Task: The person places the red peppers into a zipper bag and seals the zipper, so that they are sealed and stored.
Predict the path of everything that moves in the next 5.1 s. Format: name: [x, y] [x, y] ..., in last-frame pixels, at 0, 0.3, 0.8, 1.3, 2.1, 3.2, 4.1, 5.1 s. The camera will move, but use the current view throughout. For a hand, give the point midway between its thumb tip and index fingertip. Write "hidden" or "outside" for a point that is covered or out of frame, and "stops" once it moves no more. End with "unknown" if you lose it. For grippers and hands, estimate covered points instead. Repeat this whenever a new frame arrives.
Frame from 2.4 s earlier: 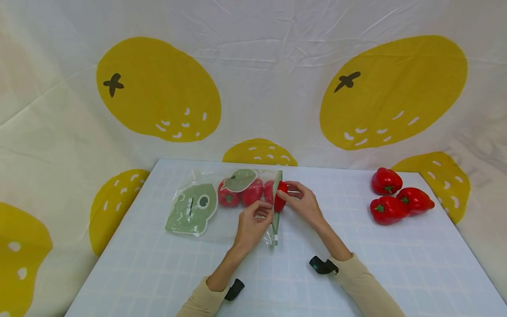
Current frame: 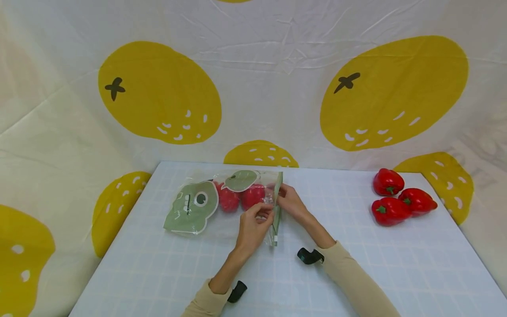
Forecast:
red bell pepper: [389, 211] [389, 211] [389, 211] [389, 211] [389, 211] [389, 211] [388, 211] [379, 205]
right hand: [268, 190] [276, 191] [286, 189] [300, 189] [329, 188] [375, 194] [389, 210] [386, 204]

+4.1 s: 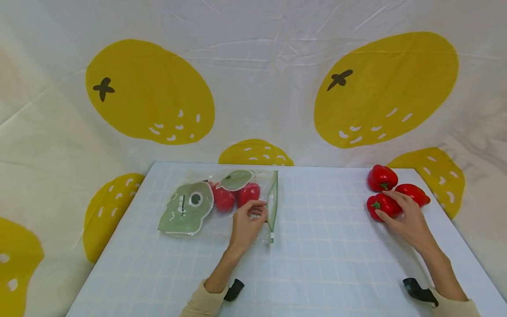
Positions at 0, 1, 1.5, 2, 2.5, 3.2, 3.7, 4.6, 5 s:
red bell pepper: [383, 207] [374, 201] [356, 196] [336, 191] [322, 189] [301, 188] [287, 190] [273, 192] [268, 193]
right hand: [383, 206] [380, 200] [365, 193] [345, 189] [330, 185] [308, 184] [294, 186] [280, 187] [275, 186]

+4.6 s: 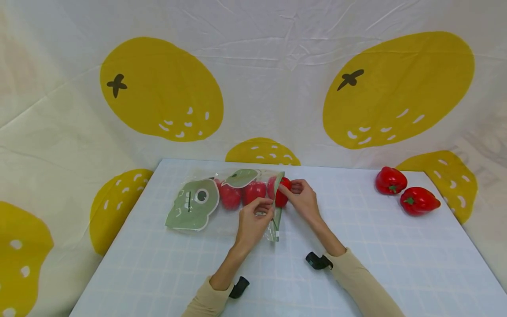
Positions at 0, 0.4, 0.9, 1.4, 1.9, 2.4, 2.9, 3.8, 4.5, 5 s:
red bell pepper: [254, 194] [252, 195] [247, 196] [243, 199] [239, 202] [236, 204] [233, 206] stops
red bell pepper: [280, 191] [274, 192] [268, 190] [265, 190] [262, 192] [259, 193] [253, 193] stops
red bell pepper: [231, 195] [229, 196] [223, 196] [219, 198] [215, 198] [211, 199] hidden hidden hidden hidden
right hand: [286, 186] [281, 186] [278, 187] [275, 187] [272, 191] [270, 192] [267, 192] [278, 190] [302, 188] [319, 183]

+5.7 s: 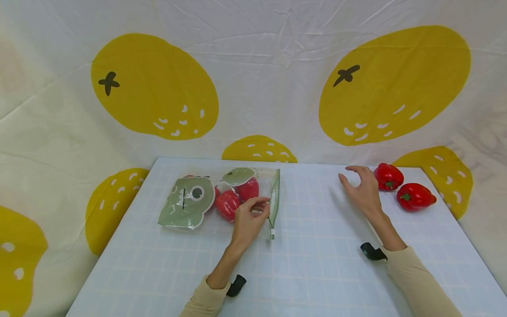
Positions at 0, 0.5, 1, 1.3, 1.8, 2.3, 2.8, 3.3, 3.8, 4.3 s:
red bell pepper: [388, 177] [388, 177] [387, 176] [387, 175] [385, 176] [382, 177] [373, 178] [363, 179] [347, 180] [331, 181]
right hand: [344, 174] [365, 167] [380, 168] [382, 170] [387, 172] [385, 174] [379, 174] [370, 175] [355, 177] [339, 178]

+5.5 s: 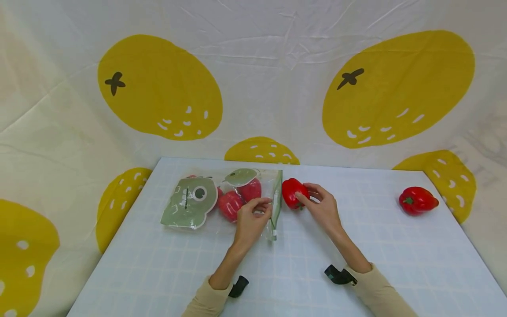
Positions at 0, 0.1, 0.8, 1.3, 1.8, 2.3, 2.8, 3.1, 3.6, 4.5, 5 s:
red bell pepper: [250, 189] [250, 189] [250, 189] [247, 189] [245, 188] [238, 184] [233, 183] [230, 181] stops
red bell pepper: [295, 193] [293, 194] [276, 194] [270, 190] [264, 188] [258, 186] [254, 186] stops
right hand: [301, 190] [299, 190] [281, 190] [276, 187] [273, 186] [271, 185] [267, 185] [262, 184] [262, 185] [283, 185] [300, 184]

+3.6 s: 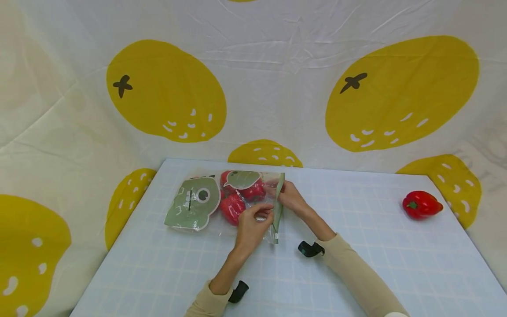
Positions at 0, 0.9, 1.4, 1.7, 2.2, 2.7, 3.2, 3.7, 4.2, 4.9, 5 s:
right hand: [265, 188] [285, 187] [302, 187] [315, 188] [336, 190] [358, 191] [384, 192] [410, 194] [425, 199] [429, 203] [429, 203]

